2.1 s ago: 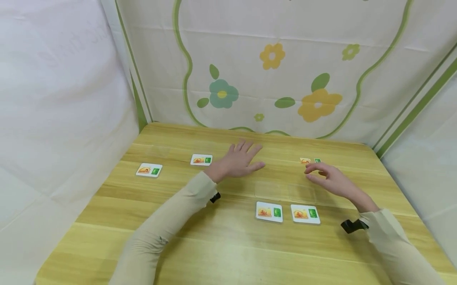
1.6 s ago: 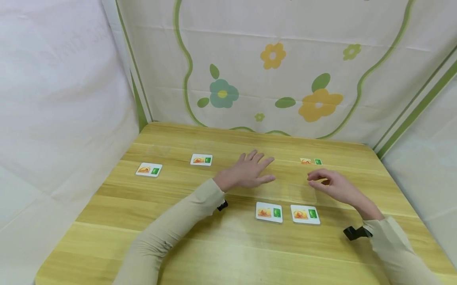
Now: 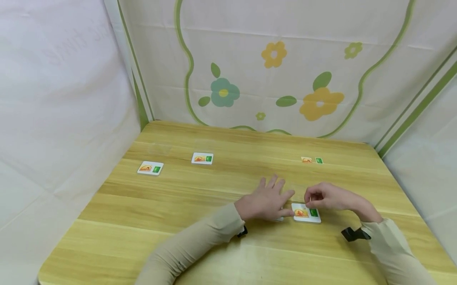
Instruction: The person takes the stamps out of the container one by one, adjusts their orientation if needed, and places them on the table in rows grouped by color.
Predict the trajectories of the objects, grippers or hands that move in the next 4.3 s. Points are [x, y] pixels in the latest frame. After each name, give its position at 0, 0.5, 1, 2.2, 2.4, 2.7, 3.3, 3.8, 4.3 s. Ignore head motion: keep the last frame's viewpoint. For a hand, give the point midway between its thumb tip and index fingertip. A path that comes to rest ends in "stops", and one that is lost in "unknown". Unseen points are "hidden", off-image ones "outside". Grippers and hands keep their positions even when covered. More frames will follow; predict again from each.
left hand: [297, 205] [297, 212] stops

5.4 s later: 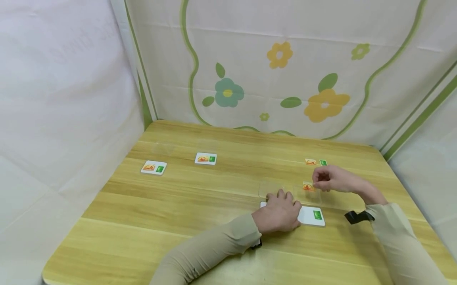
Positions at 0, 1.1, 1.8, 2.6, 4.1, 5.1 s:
orange picture stamp: [308, 187] [302, 169] [302, 164] [300, 161] stops
right hand: [316, 187] [308, 168] [308, 164] [305, 159] stops

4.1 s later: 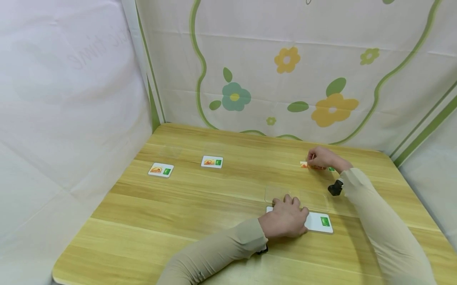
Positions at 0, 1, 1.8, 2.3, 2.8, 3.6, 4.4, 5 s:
right hand: [310, 164] [310, 162] [314, 165] [318, 170] [319, 176] [324, 188] [327, 201] [327, 212]

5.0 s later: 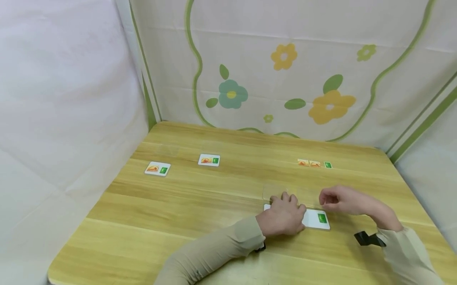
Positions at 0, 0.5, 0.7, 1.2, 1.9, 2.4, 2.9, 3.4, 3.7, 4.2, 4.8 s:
green stamp: [322, 218] [322, 218] [322, 218] [322, 218] [322, 218] [323, 218] [324, 215] [327, 210] [329, 207] [331, 196] [332, 186]
right hand: [324, 209] [323, 216] [322, 216] [322, 216] [323, 216] [323, 214] [327, 212] [332, 208] [334, 205] [335, 194] [335, 184]

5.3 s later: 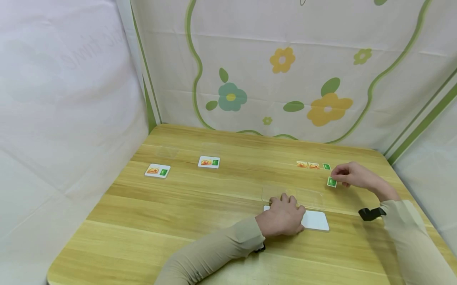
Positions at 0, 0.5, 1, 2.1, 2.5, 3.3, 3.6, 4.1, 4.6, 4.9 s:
green stamp: [332, 182] [333, 177] [334, 174] [334, 169] stops
right hand: [335, 179] [336, 173] [335, 169] [335, 164] stops

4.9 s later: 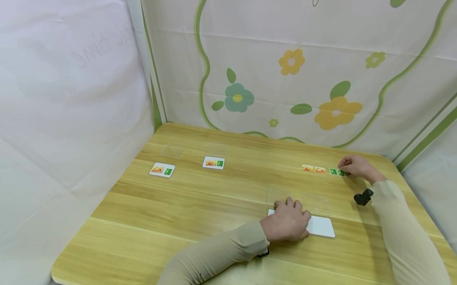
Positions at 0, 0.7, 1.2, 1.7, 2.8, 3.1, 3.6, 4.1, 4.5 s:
left hand: [310, 229] [313, 230] [309, 224] [306, 216] [286, 200] [282, 199] [277, 202] [273, 207] [272, 212]
right hand: [342, 168] [344, 166] [341, 168] [338, 167] [321, 174] [316, 180] [303, 190] [294, 201] [288, 212]

